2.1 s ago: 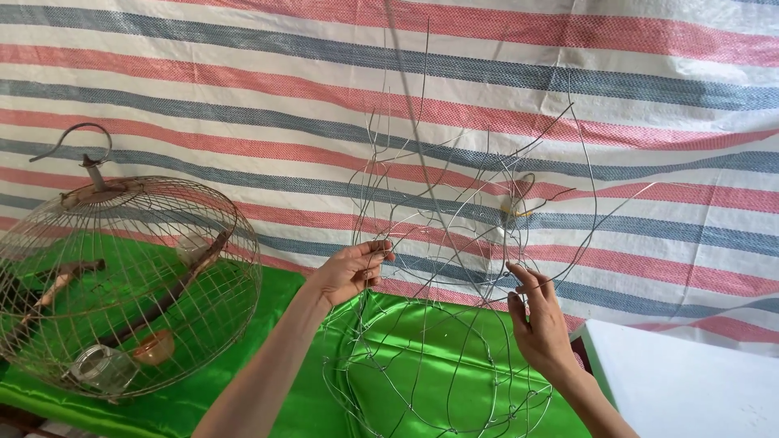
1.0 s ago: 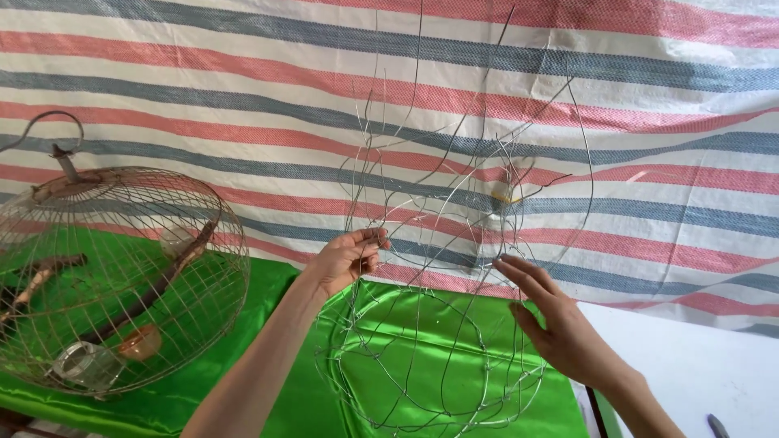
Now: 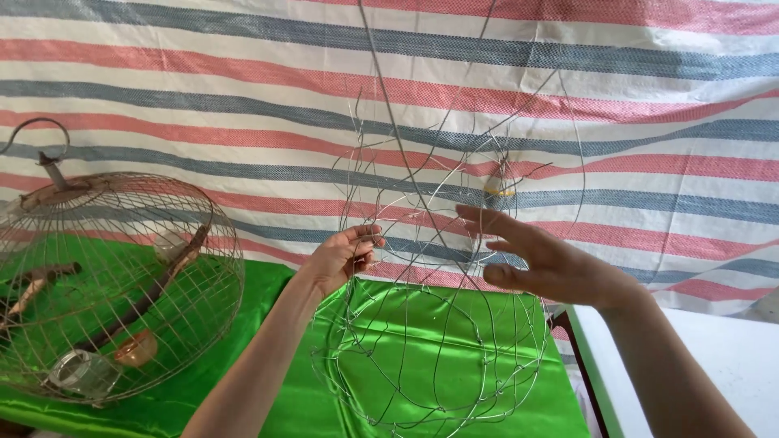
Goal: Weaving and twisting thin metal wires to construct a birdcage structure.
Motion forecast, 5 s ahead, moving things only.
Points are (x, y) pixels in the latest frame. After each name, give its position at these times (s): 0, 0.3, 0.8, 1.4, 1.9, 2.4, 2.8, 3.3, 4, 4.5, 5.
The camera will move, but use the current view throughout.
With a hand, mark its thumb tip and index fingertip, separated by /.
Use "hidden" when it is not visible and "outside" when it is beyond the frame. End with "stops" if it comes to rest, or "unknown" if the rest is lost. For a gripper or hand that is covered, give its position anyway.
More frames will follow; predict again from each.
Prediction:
left hand: (371, 243)/(376, 228) (371, 243)/(376, 228) (374, 243)/(378, 227) (371, 246)/(379, 231) (372, 247)/(382, 234) stops
right hand: (481, 275)/(453, 209) (467, 247)/(447, 206) (450, 312)/(447, 279) (444, 299)/(450, 271) (449, 280)/(448, 272) (446, 276)/(457, 286) (448, 283)/(453, 295) (444, 278)/(459, 286) (445, 268)/(454, 285) (444, 262)/(450, 283) (444, 262)/(450, 278)

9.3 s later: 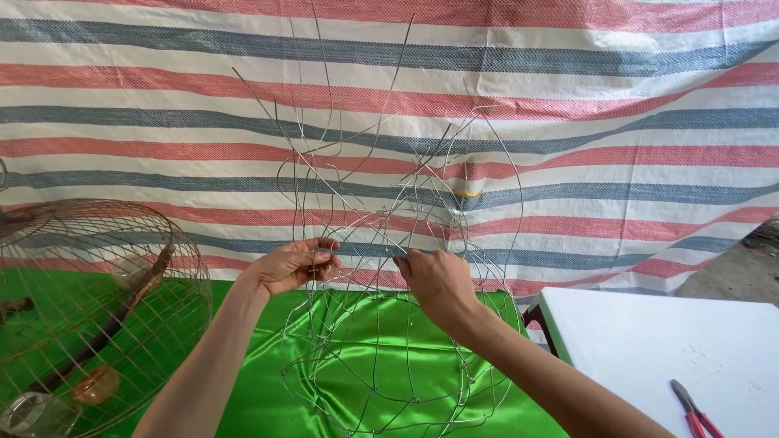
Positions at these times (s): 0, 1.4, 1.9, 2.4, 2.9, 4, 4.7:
right hand: (403, 258)/(416, 280) (403, 265)/(407, 280) (406, 260)/(409, 274) (403, 260)/(409, 276) (402, 254)/(407, 286) (411, 246)/(415, 261) (411, 246)/(414, 261)

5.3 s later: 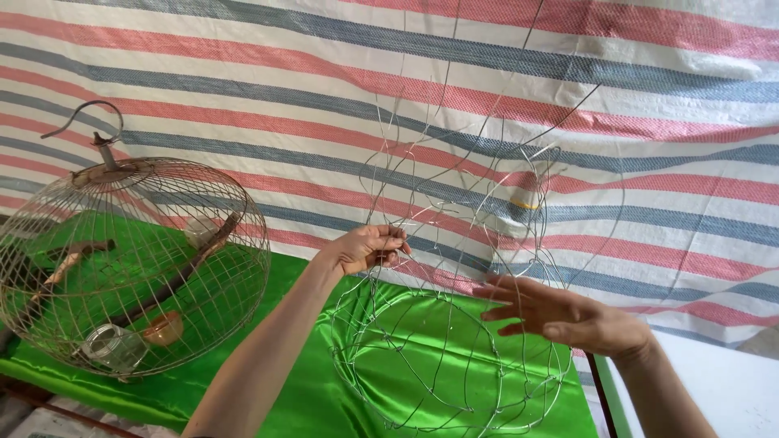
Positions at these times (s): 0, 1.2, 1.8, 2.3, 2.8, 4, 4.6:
left hand: (397, 245)/(404, 238) (396, 243)/(398, 230) (378, 274)/(385, 269) (388, 241)/(395, 239) (405, 233)/(407, 230) stops
right hand: (537, 330)/(496, 277) (408, 231)/(407, 237) (411, 232)/(410, 236) (410, 231)/(411, 236) (412, 234)/(409, 237) (407, 224)/(417, 225) (456, 222)/(456, 219)

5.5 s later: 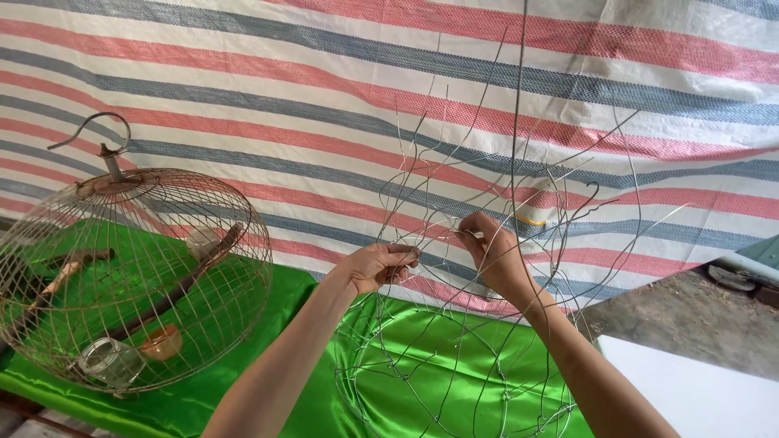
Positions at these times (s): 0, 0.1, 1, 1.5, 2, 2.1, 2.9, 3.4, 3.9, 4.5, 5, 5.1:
left hand: (417, 258)/(418, 252) (416, 256)/(419, 251) (409, 252)/(412, 247) (408, 250)/(412, 244) (402, 248)/(405, 243) (402, 248)/(405, 243) (412, 253)/(413, 248) stops
right hand: (459, 234)/(457, 230) (461, 232)/(456, 229) (451, 216)/(463, 224) (449, 222)/(472, 235) (437, 209)/(451, 223) (439, 214)/(450, 230) (450, 238)/(449, 234) (438, 257)/(430, 272) (433, 263)/(436, 246) (434, 279)/(429, 276) (454, 278)/(430, 269) (455, 280)/(433, 276)

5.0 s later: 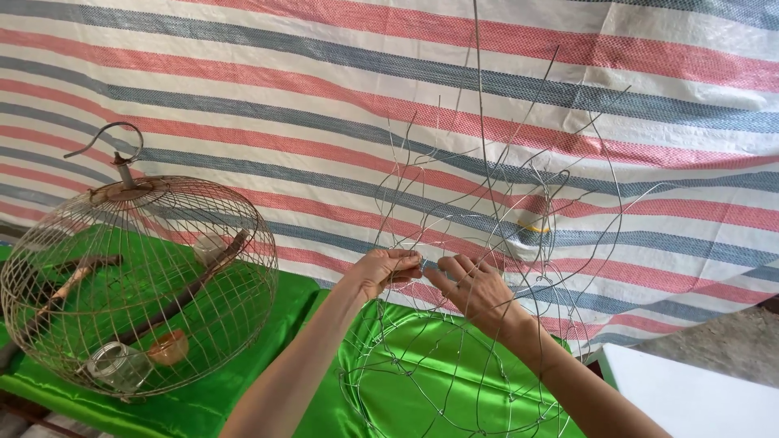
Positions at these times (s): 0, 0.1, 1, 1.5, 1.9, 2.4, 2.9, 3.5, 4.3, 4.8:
right hand: (456, 284)/(433, 275) (457, 285)/(435, 282) (457, 307)/(435, 280) (436, 309)/(440, 298) (433, 303)/(439, 297) (436, 286)/(437, 286) (435, 276)/(423, 273) (421, 269)/(411, 283) (420, 266)/(435, 285) (450, 245)/(450, 269)

